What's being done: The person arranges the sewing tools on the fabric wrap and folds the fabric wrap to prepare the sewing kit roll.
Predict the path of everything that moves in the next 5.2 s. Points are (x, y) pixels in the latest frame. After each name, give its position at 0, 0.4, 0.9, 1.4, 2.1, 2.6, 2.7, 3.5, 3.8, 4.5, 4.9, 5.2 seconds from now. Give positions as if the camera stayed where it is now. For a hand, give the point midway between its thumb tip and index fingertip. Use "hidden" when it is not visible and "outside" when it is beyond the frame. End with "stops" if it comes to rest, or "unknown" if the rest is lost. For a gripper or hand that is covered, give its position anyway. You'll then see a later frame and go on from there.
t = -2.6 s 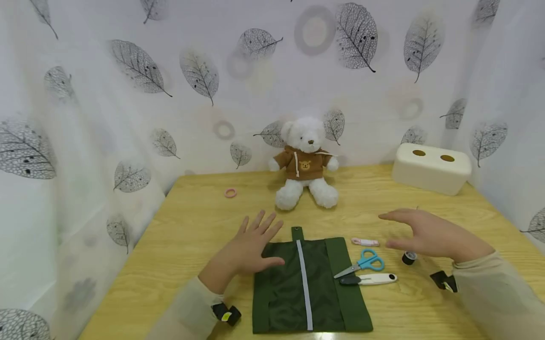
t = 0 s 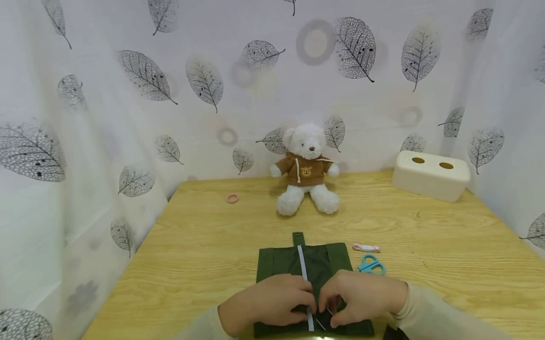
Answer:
black thread spool: (329, 309) (325, 311) (323, 311) (321, 311) hidden hidden hidden hidden hidden hidden (310, 319) (312, 318)
right hand: (323, 320) (321, 323) (319, 321) (320, 321) (317, 319) (317, 319) (317, 320) (318, 318) (318, 322) (317, 326) (320, 318) (343, 284)

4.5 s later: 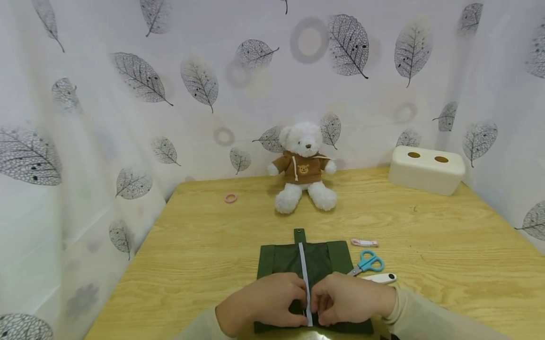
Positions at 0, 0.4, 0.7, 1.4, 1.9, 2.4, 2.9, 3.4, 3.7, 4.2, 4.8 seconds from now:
white thread snips with black cap: (371, 279) (371, 279) (371, 279) (370, 282) (369, 281) (367, 279) (358, 278) (347, 284) (341, 287) (329, 293) (318, 296)
left hand: (306, 319) (305, 319) (306, 311) (310, 297) (309, 303) (309, 299) stops
right hand: (316, 321) (319, 313) (341, 279) (370, 282) (370, 288) (369, 285) (357, 284) (347, 290) (340, 293) (330, 300) (320, 303)

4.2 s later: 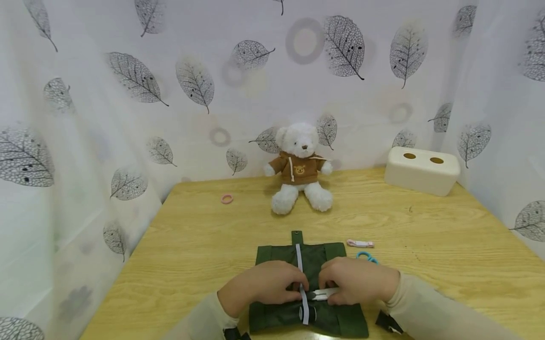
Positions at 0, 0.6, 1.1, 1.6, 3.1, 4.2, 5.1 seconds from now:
white thread snips with black cap: (324, 294) (313, 297) stops
left hand: (305, 296) (304, 297) (304, 297) (305, 297) (303, 290) (303, 281) (303, 284)
right hand: (326, 301) (315, 303) (323, 305) (325, 304) (335, 276) (361, 268) (360, 272)

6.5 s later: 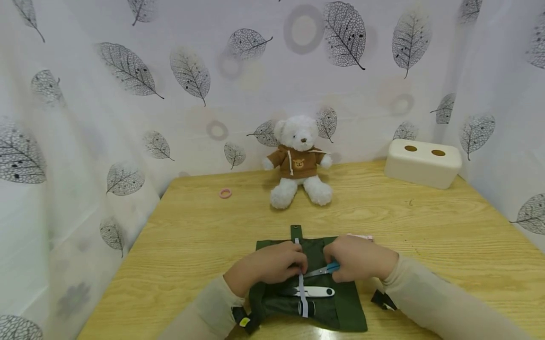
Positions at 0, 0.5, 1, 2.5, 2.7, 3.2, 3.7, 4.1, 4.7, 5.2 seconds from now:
blue-handled scissors: (328, 269) (320, 274) (319, 274) (308, 276) stops
folded pink and white measuring tape: (360, 236) (360, 236) (360, 236) (360, 236) (360, 236) (358, 237) (356, 237) (356, 237) (356, 240) (348, 240)
left hand: (303, 275) (304, 278) (300, 278) (298, 280) (298, 279) (296, 266) (300, 269) (299, 267) stops
right hand: (333, 273) (325, 278) (329, 273) (326, 279) (325, 276) (340, 253) (353, 244) (359, 243) (352, 243) (350, 242)

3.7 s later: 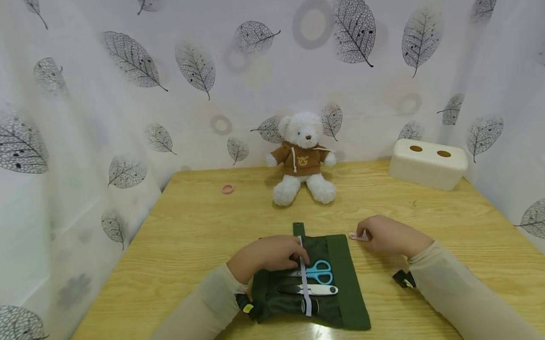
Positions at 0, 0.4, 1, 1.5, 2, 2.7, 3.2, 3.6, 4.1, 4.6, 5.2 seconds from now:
folded pink and white measuring tape: (361, 237) (361, 236) (362, 239) (354, 239) (330, 247) (314, 256) (313, 256) (312, 257) (311, 259) (309, 258) (306, 258)
right hand: (357, 244) (362, 243) (356, 242) (354, 242) (333, 251) (318, 258) (317, 260) (314, 262) (311, 261) (317, 256) (312, 259)

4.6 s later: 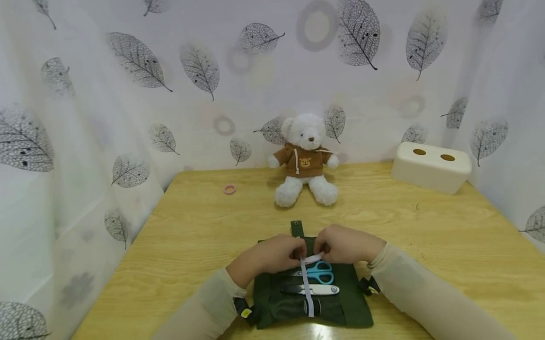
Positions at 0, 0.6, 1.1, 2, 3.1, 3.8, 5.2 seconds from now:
dark green fabric wrap: (312, 280) (312, 280) (312, 280) (312, 280) (308, 269) (308, 263) (307, 256)
folded pink and white measuring tape: (311, 260) (308, 260) (306, 261) (308, 258) (308, 258) (309, 256) (305, 250)
left hand: (303, 262) (304, 263) (302, 262) (309, 280) (313, 284) (308, 271) (300, 262)
right hand: (319, 258) (314, 260) (308, 263) (319, 251) (315, 272) (316, 269) (320, 267)

